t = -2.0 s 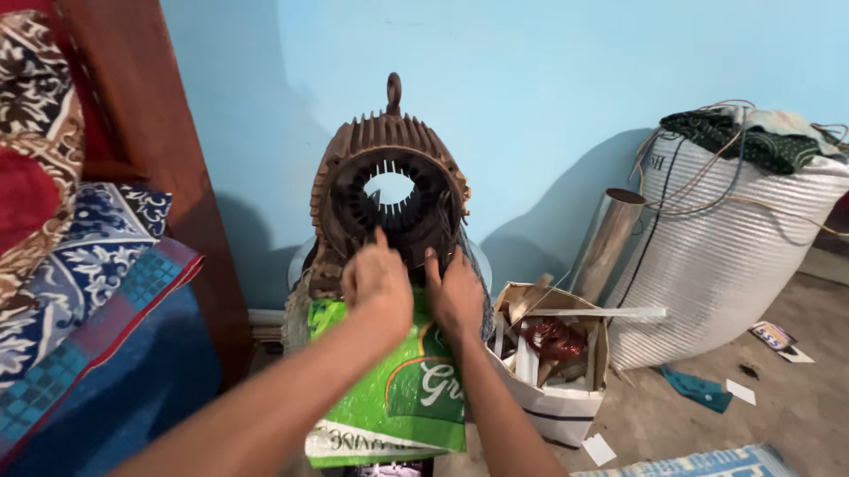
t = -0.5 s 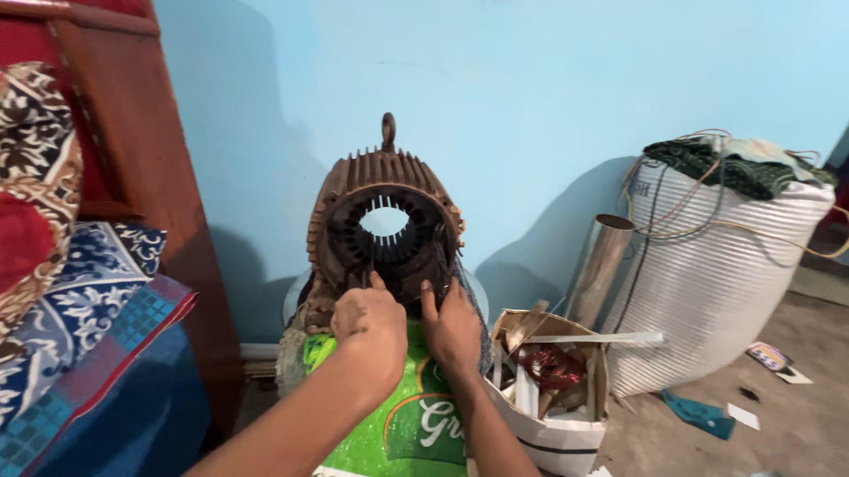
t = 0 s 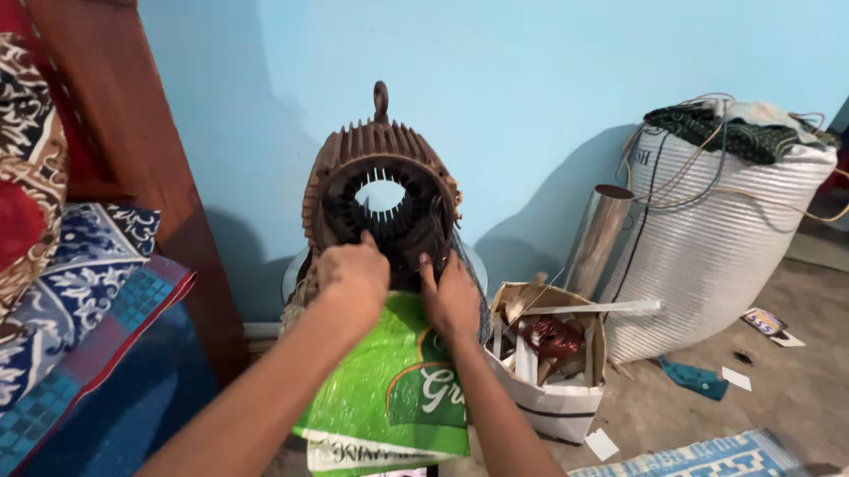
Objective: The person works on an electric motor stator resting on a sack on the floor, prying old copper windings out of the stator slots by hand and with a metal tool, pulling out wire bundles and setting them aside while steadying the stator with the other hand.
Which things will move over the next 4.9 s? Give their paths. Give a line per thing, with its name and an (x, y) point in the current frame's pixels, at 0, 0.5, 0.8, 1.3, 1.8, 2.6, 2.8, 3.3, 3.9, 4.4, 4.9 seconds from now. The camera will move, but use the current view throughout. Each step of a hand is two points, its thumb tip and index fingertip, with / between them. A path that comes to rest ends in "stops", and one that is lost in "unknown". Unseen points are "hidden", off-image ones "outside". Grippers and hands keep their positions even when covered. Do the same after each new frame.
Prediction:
metal hacksaw blade: (366, 221) (368, 216) (366, 217) (368, 215) (367, 212) (369, 230) (367, 214) (368, 216) (365, 216) (367, 223) (379, 334)
left hand: (373, 276)/(369, 230) (374, 281)/(369, 233) (376, 275)/(368, 226) (369, 280)/(360, 230) (370, 259)/(363, 224) (384, 277)/(363, 237) (377, 295)/(370, 235) (374, 289)/(362, 230) (385, 255)/(369, 244) (373, 274)/(358, 225) (375, 393)/(386, 359)
right hand: (426, 258)/(445, 258) (425, 258)/(446, 255) (426, 258)/(444, 258) (425, 257)/(448, 254) (425, 259)/(445, 259) (425, 257)/(445, 257) (425, 257)/(446, 255) (426, 258)/(449, 252) (423, 258)/(451, 253) (423, 261)/(446, 256) (397, 376)/(403, 352)

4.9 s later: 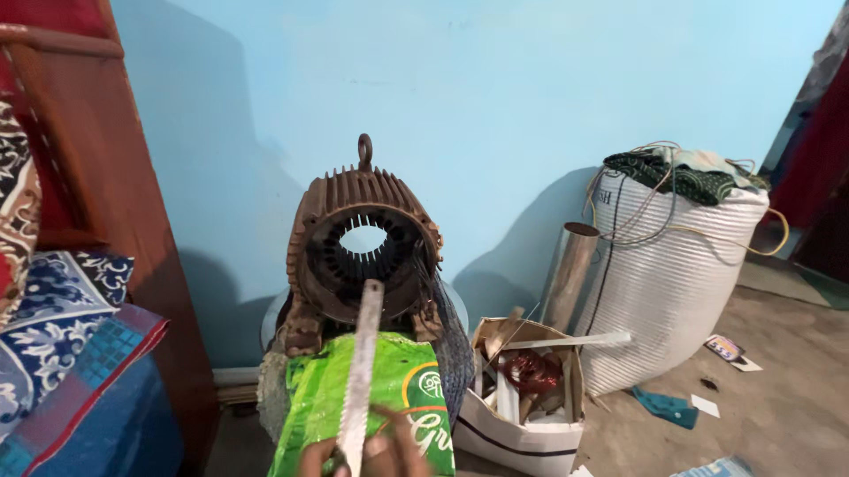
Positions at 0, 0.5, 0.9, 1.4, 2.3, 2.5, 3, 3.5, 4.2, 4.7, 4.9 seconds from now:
metal hacksaw blade: (359, 378) (367, 269) (365, 256) (364, 267) (369, 283) (362, 267) (363, 268) (366, 277) (360, 267) (361, 274) (367, 280)
left hand: (355, 441)/(366, 403) (324, 277)/(281, 250) (324, 292)/(290, 271) (324, 291)/(290, 270) (325, 291)/(288, 271) (329, 292)/(291, 275) (283, 297)/(288, 310) (300, 292)/(292, 272) (303, 292)/(296, 279) stops
right hand: (379, 423)/(385, 396) (371, 307)/(376, 267) (366, 306)/(372, 276) (375, 320)/(375, 277) (386, 331)/(376, 276) (379, 323)/(377, 276) (373, 319)/(378, 269) (386, 331)/(381, 277) (375, 318)/(369, 271) (380, 330)/(370, 273) (386, 338)/(374, 282)

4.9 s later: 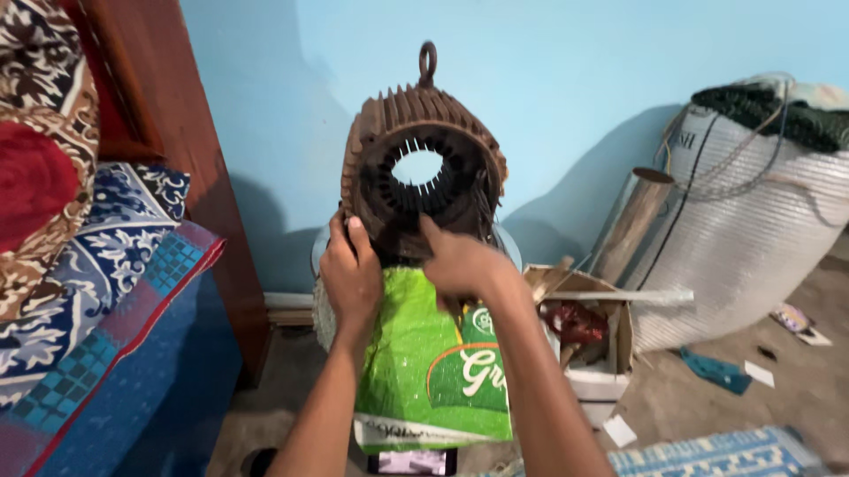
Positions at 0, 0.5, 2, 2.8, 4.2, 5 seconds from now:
metal hacksaw blade: (421, 211) (418, 203) (411, 198) stops
right hand: (439, 272)/(427, 214) (439, 262)/(430, 211) (420, 247)/(422, 203) (423, 242)/(419, 224) (423, 239)/(421, 208) (418, 235)/(424, 202)

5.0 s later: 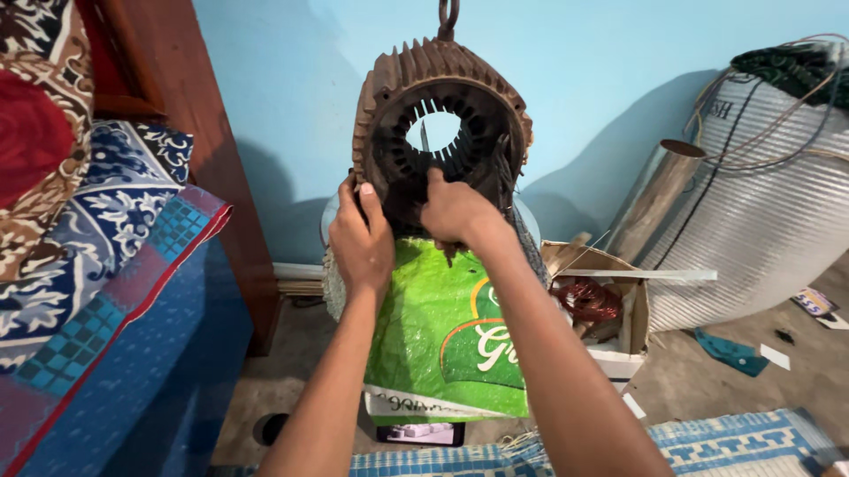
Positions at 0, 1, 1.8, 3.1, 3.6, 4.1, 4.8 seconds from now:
metal hacksaw blade: (428, 159) (436, 175) (430, 164) (433, 173) (431, 169) (431, 171) (427, 160)
right hand: (432, 204)/(439, 169) (456, 233)/(452, 183) (449, 209)/(439, 182) (458, 223)/(448, 174) (452, 223)/(447, 179) (451, 233)/(447, 182) (435, 202)/(434, 195)

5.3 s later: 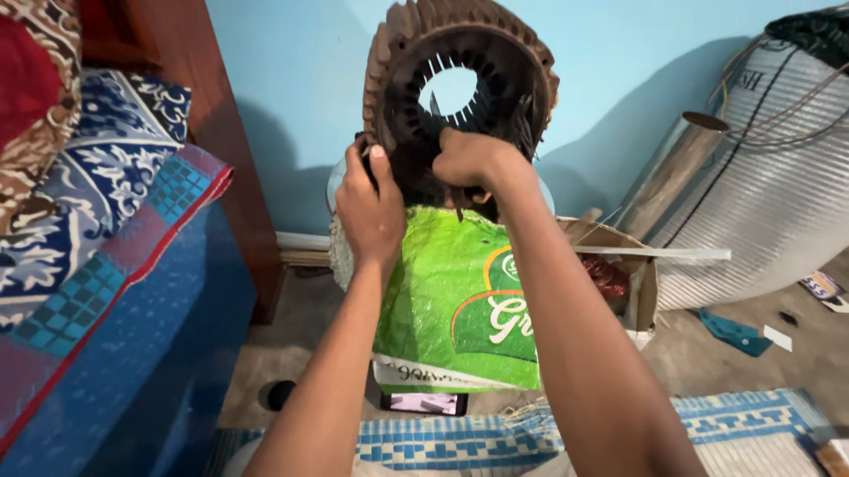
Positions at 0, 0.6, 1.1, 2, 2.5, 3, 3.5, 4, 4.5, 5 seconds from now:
metal hacksaw blade: (439, 123) (444, 136) (444, 194) (444, 146) (442, 144) (444, 125) (459, 94) (457, 120) (457, 122) (459, 138)
left hand: (376, 146)/(368, 138) (363, 149)/(336, 141) (455, 231)/(459, 229) (460, 211)/(428, 168) (455, 212)/(428, 149) (459, 195)/(437, 143) (466, 167)/(441, 123) (481, 179)/(450, 136) (489, 166)/(449, 142) (475, 199)/(447, 147)
right hand: (443, 174)/(443, 174) (448, 191)/(460, 141) (505, 185)/(510, 206) (508, 91)/(567, 64) (495, 152)/(532, 139) (493, 150)/(514, 148) (493, 159)/(513, 154) (494, 156)/(513, 159) (492, 156)/(511, 154) (489, 162)/(508, 157)

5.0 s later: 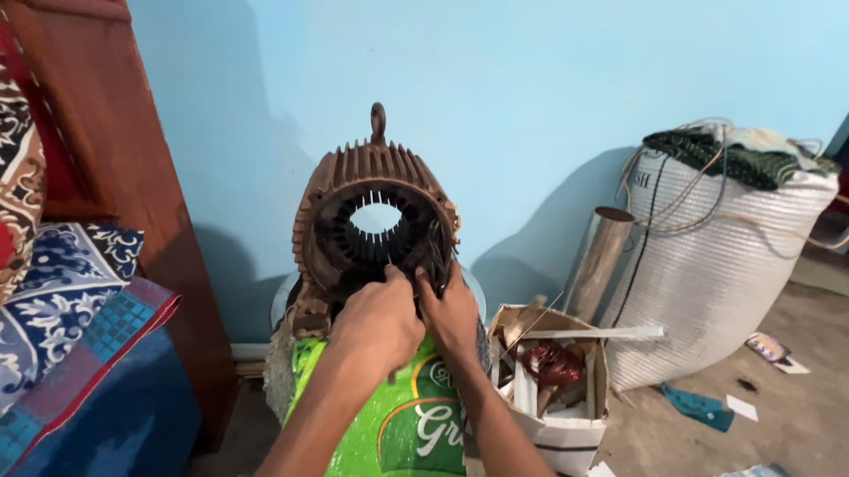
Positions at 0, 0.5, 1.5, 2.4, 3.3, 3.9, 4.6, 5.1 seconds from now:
metal hacksaw blade: (387, 256) (389, 258) (386, 240) (390, 250) (390, 254) (386, 244) (388, 250) (386, 237)
left hand: (405, 309)/(380, 263) (398, 321)/(381, 269) (401, 304)/(385, 258) (397, 304)/(384, 271) (405, 312)/(401, 294) (407, 296)/(390, 283) (405, 301)/(389, 281) (401, 293)/(390, 294)

